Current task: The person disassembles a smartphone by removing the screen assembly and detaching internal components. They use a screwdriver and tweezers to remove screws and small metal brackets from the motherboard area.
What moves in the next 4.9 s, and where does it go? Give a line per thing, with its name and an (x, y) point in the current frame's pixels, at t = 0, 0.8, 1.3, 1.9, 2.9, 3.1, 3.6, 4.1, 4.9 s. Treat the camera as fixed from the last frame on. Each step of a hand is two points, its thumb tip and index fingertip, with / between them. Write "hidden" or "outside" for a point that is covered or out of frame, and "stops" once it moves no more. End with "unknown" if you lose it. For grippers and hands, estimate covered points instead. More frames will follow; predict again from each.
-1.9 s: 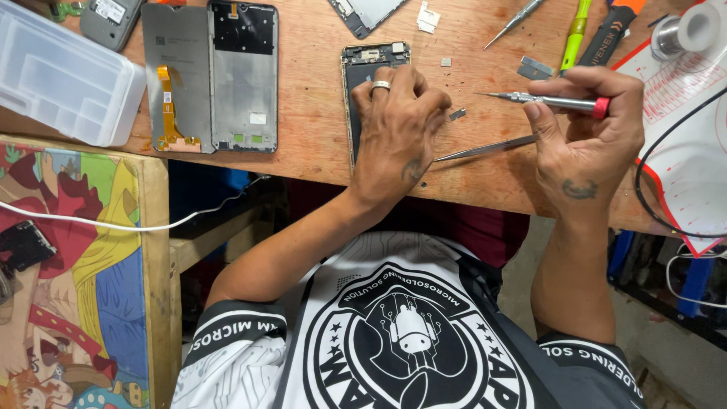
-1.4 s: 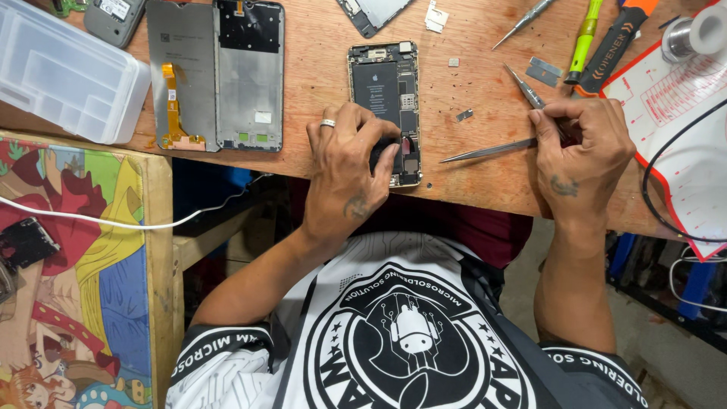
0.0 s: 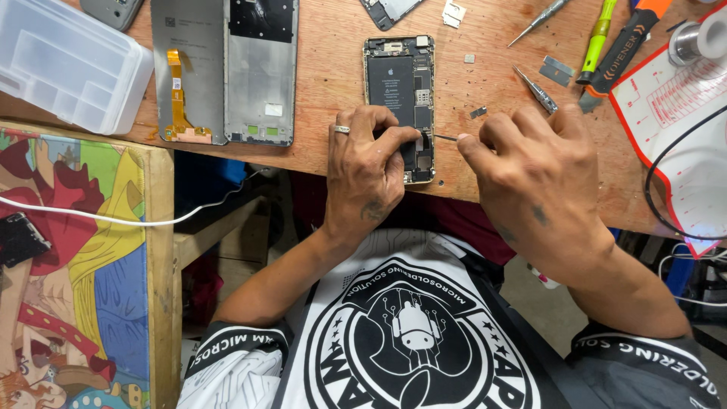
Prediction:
metal tweezers: (457, 139) (468, 136) (489, 133) (484, 136) (471, 152) (473, 151) (487, 148) (446, 133) (442, 167)
left hand: (394, 153)/(413, 137) (397, 151)/(414, 136) (422, 161)/(415, 133) (424, 153)/(416, 137) (425, 156)/(419, 135) (424, 156)/(420, 134) (426, 159)/(422, 137) (424, 156)/(423, 135) (418, 157)/(418, 141)
right hand: (481, 153)/(469, 145) (481, 140)/(473, 133) (488, 144)/(473, 129) (482, 143)/(473, 129) (474, 161)/(471, 146) (474, 158)/(476, 147) (481, 152)/(490, 147) (432, 140)/(443, 136) (443, 169)/(428, 149)

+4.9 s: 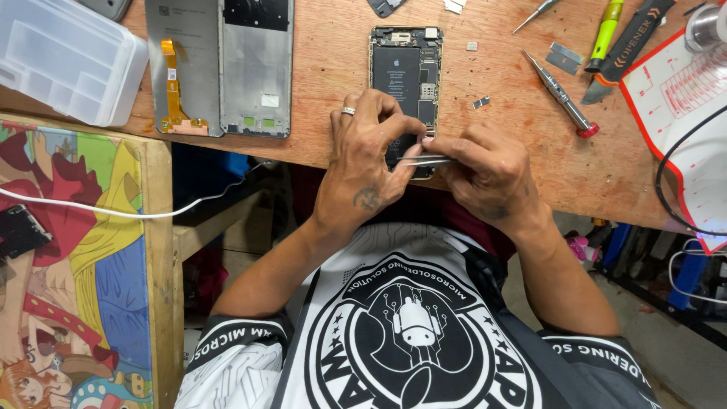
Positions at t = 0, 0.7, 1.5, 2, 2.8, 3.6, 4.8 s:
silver screwdriver with red cap: (559, 93) (559, 93) (559, 93) (559, 93) (559, 93) (551, 97) (481, 106)
metal tweezers: (443, 160) (472, 135) (463, 135) (461, 136) (509, 126) (459, 131) (459, 131)
right hand: (444, 163)/(429, 141) (472, 141)/(476, 131) (468, 144)/(469, 135) (460, 144)/(464, 131) (499, 132)/(505, 116) (547, 115)/(567, 108) (459, 113)/(469, 100)

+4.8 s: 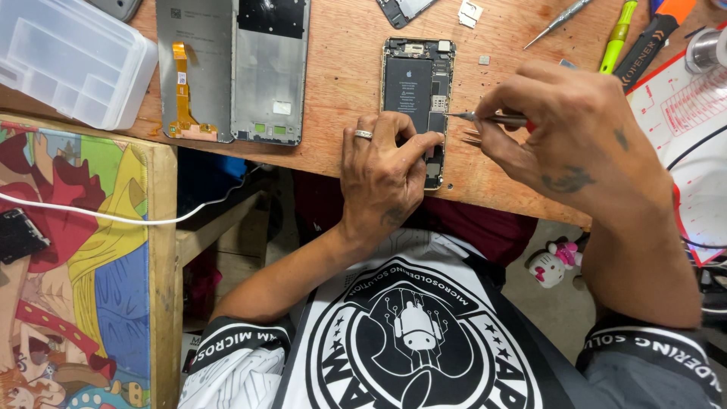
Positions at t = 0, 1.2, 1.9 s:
silver screwdriver with red cap: (502, 119) (494, 101) (504, 113)
left hand: (419, 155)/(437, 139) (429, 157)/(438, 141) (446, 170)/(431, 139)
right hand: (476, 124)/(486, 112) (461, 112)/(474, 65) (467, 118)/(480, 77)

